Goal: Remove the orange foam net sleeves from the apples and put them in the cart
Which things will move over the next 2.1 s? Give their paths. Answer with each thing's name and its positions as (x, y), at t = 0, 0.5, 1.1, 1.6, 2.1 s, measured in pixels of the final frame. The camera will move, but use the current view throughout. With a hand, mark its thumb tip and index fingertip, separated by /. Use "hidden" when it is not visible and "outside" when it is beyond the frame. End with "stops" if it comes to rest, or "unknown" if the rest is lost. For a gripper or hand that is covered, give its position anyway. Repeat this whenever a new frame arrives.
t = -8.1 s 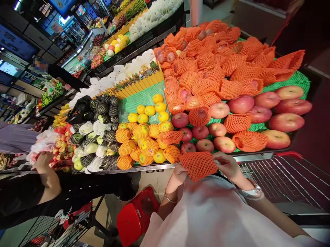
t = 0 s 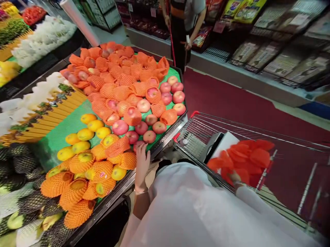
orange foam net sleeve: hidden hidden (184, 136) (125, 163) (127, 158)
left hand: (148, 150)/(148, 144) (164, 159)/(164, 153) (136, 167)/(139, 161) (112, 174)/(112, 169) (121, 162)/(120, 163)

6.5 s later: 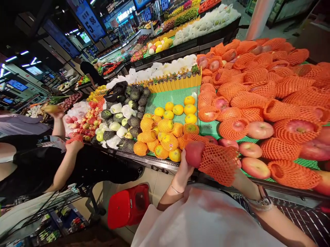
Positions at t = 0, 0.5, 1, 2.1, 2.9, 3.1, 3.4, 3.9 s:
orange foam net sleeve: hidden (214, 164) (218, 165) (217, 168) (222, 170) (222, 164) (214, 115) (215, 115)
red apple: (195, 154) (197, 157) (207, 160) (214, 165) (221, 168) (222, 163) (213, 118) (214, 117)
left hand: (184, 147)/(195, 145) (193, 152)/(199, 148) (210, 165)/(206, 149) (205, 156)/(214, 153) (215, 167)/(218, 161) unknown

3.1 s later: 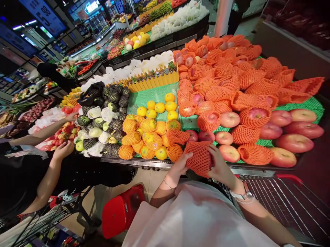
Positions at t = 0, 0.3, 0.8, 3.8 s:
orange foam net sleeve: (199, 158) (188, 113) (190, 111) (189, 122)
red apple: (199, 157) (187, 115) (189, 113) (188, 120)
right hand: (200, 165)/(203, 147) (238, 159)/(237, 152) (276, 184)/(274, 180) (213, 165)/(212, 168)

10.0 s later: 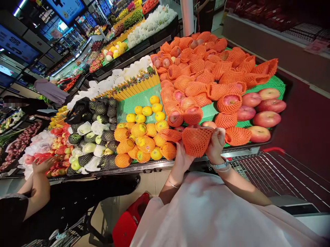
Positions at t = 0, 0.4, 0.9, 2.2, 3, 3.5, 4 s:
orange foam net sleeve: (196, 141) (194, 148) (197, 147) (196, 145) (198, 148) (206, 150) (208, 108)
red-yellow apple: (196, 138) (194, 144) (197, 145) (196, 144) (198, 147) (206, 149) (209, 108)
left hand: (177, 140)/(191, 135) (183, 142)/(188, 137) (183, 135)/(186, 137) (185, 143)/(186, 137) (194, 149)/(190, 136) (198, 144)/(197, 133) (187, 151)/(189, 146)
right hand: (214, 131)/(211, 133) (204, 136)/(203, 132) (202, 141)/(197, 135) (200, 136)/(198, 131) (199, 134)/(194, 135) (212, 145)/(202, 145) (204, 114)/(207, 101)

